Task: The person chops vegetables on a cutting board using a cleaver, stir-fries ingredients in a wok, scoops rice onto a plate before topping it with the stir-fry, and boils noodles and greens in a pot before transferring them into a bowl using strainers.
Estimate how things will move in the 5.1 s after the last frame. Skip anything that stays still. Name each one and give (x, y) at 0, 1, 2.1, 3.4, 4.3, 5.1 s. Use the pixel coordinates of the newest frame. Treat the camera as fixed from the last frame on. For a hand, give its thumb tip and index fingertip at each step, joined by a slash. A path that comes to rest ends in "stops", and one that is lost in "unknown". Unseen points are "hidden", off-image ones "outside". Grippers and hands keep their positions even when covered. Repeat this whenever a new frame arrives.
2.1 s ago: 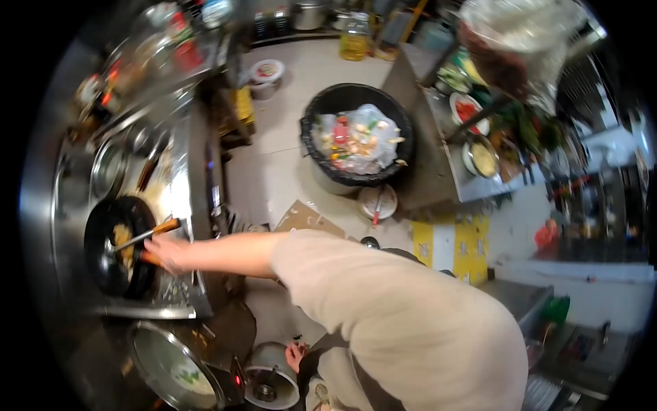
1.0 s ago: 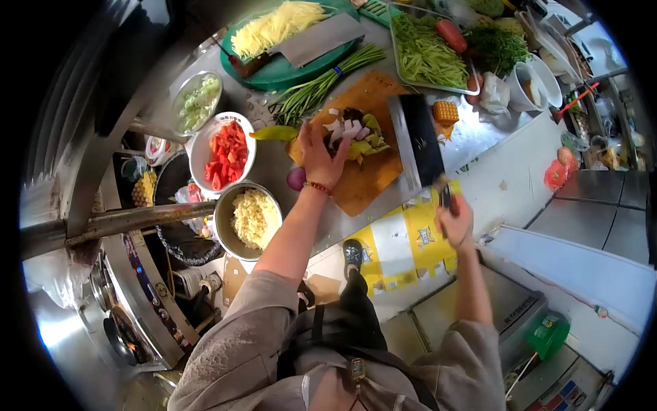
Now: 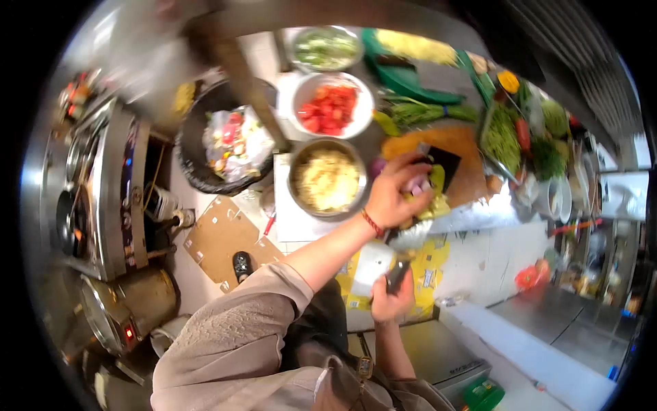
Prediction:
dark-bladed cleaver: (426, 195) (46, 207) (442, 294) (428, 184) (442, 173) hidden
pile of chopped onion and peppers: (425, 193) (66, 222) stops
long green chili pepper: (386, 123) hidden (379, 120) (411, 159) (402, 118) hidden
handful of green pepper slices: hidden hidden hidden hidden (389, 138) (67, 231)
left hand: (427, 194)/(427, 169) (43, 208)/(40, 204) (366, 112)/(366, 107) (397, 153)/(397, 146) (406, 132)/(416, 128) (52, 241)/(54, 230)
right hand: (380, 278)/(395, 263) (53, 217)/(53, 209) (414, 330)/(413, 335) (432, 234)/(440, 234) (425, 225)/(435, 215) (254, 249)/(256, 236)

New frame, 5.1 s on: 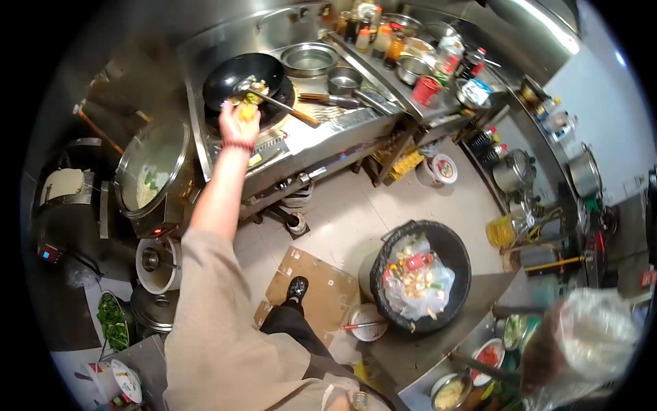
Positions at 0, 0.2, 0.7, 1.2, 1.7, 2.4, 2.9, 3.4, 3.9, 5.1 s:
long steel ladle with wooden grip: (277, 104) (277, 104) (262, 95) (258, 85) (255, 85) (267, 97) (274, 68) (283, 51) (251, 75) (294, 44)
handful of green pepper slices: (246, 110) (237, 94) (237, 94) hidden hidden hidden hidden hidden hidden hidden
large squeeze bottle with orange cap: (382, 40) (382, 40) (382, 40) (382, 40) (382, 40) (382, 40) (382, 40) (382, 36) (296, 17) (377, 34)
left hand: (231, 100)/(247, 97) (193, 84)/(213, 87) (229, 136)/(242, 134) (200, 163)/(216, 159) (174, 279)/(185, 277) (195, 224)/(203, 227) (307, 75)/(304, 73) (320, 57)/(314, 57) (295, 78)/(288, 73) (333, 60)/(327, 56)
right hand: (390, 391)/(400, 388) (361, 312)/(367, 302) (283, 115)/(284, 101) (279, 93)/(275, 87) (273, 89)/(273, 84) (290, 106)/(289, 101) (352, 64)/(352, 61) (380, 34)/(386, 34) (286, 24)/(288, 24) (368, 37)/(385, 35)

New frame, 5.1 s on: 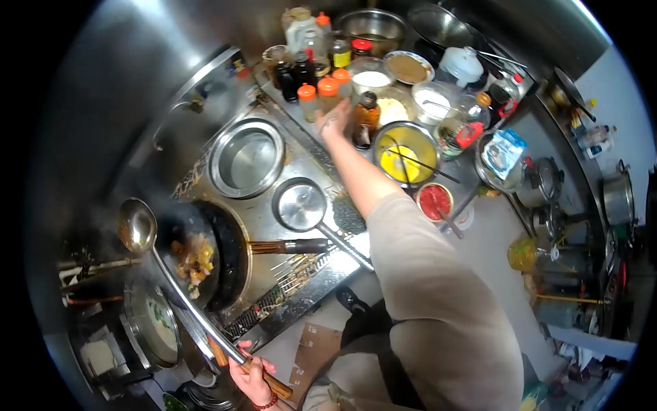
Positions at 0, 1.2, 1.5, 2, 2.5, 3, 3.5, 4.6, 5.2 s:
long steel ladle with wooden grip: (193, 308) (356, 165) (360, 168) (368, 186) (372, 182) (379, 175) (386, 192) (247, 239) (230, 262)
small metal seasoning spoon: hidden (410, 94) (417, 98) (431, 72) (421, 72) (426, 66) (386, 81) hidden hidden
left hand: (256, 360)/(244, 346) (414, 183)/(405, 175) (407, 189)/(397, 177) (417, 194)/(410, 189) (423, 192)/(418, 188) (428, 179)/(425, 175) (437, 191)/(433, 188) (273, 324)/(268, 302) outside
right hand: (313, 114)/(344, 97) (427, 90)/(425, 90) (427, 92)/(427, 93) (441, 68)/(439, 71) (432, 76)/(432, 77) (444, 69)/(442, 70) (398, 76)/(397, 79) (283, 341)/(275, 327) (266, 305)/(250, 294)

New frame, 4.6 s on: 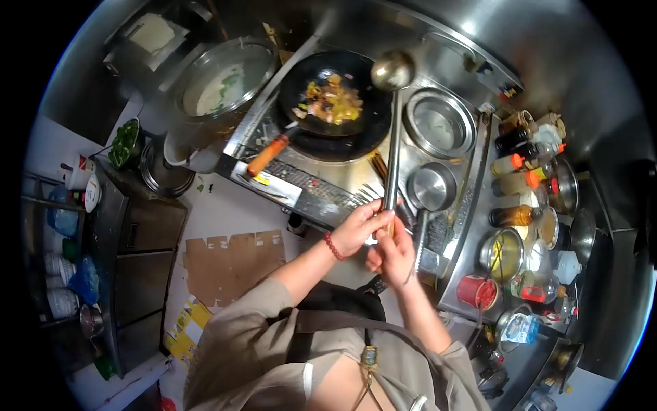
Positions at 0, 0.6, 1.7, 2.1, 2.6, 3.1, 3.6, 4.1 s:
long steel ladle with wooden grip: (394, 154) (353, 143) (352, 132) (371, 140) (446, 153) (443, 155) (362, 144) (351, 163)
curved steel faucet: (450, 39) (450, 39) (450, 39) (450, 39) (450, 39) (450, 39) (450, 39) (435, 38)
left hand: (386, 217)/(394, 203) (185, 256)/(190, 254) (245, 166)/(252, 163) (272, 177)/(274, 169) (240, 211)/(242, 202) (226, 237)/(226, 230) (230, 234)/(230, 229) (248, 309)/(246, 305)
right hand: (383, 235)/(382, 220) (376, 200)/(377, 180) (369, 194)/(371, 179) (380, 187)/(384, 174) (439, 204)/(438, 197) (454, 209)/(445, 202) (362, 199)/(371, 180) (441, 44)/(455, 34)

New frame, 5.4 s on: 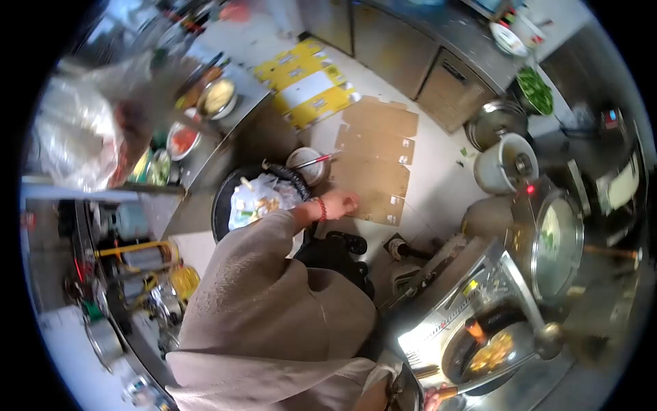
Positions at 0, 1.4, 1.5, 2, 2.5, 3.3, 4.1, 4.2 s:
long steel ladle with wooden grip: (493, 372) (325, 134) (399, 170) (456, 370) (446, 372) stops
left hand: (351, 207)/(353, 202) (302, 197)/(304, 192) (319, 192)/(322, 188) (401, 222)/(403, 220) (374, 242)/(376, 237) (391, 258)/(395, 254) (374, 255)/(378, 250) (381, 272)/(385, 267)
right hand: (444, 384)/(448, 379) (356, 230)/(345, 224) (397, 318)/(388, 299) (418, 386)/(416, 388) outside outside outside outside

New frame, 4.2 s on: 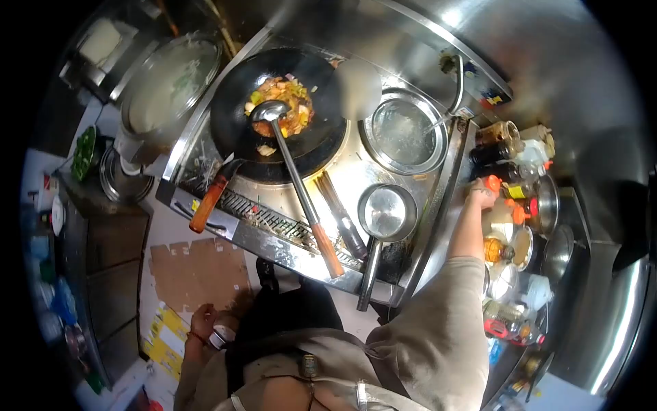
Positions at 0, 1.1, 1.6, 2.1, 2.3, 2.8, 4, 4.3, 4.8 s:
long steel ladle with wooden grip: (299, 185) (284, 178) hidden hidden hidden hidden hidden hidden hidden
white plate with blue rim: hidden hidden hidden hidden hidden hidden outside outside (121, 410)
left hand: (215, 312)/(213, 306) (176, 322)/(176, 318) (183, 361)/(187, 361) outside unknown
right hand: (478, 179)/(493, 188) (272, 237)/(273, 235) (115, 283)/(114, 276) (102, 328)/(102, 325) (98, 338)/(98, 335) (111, 377)/(112, 376) outside (100, 400)/(99, 397) (74, 341)/(73, 338)

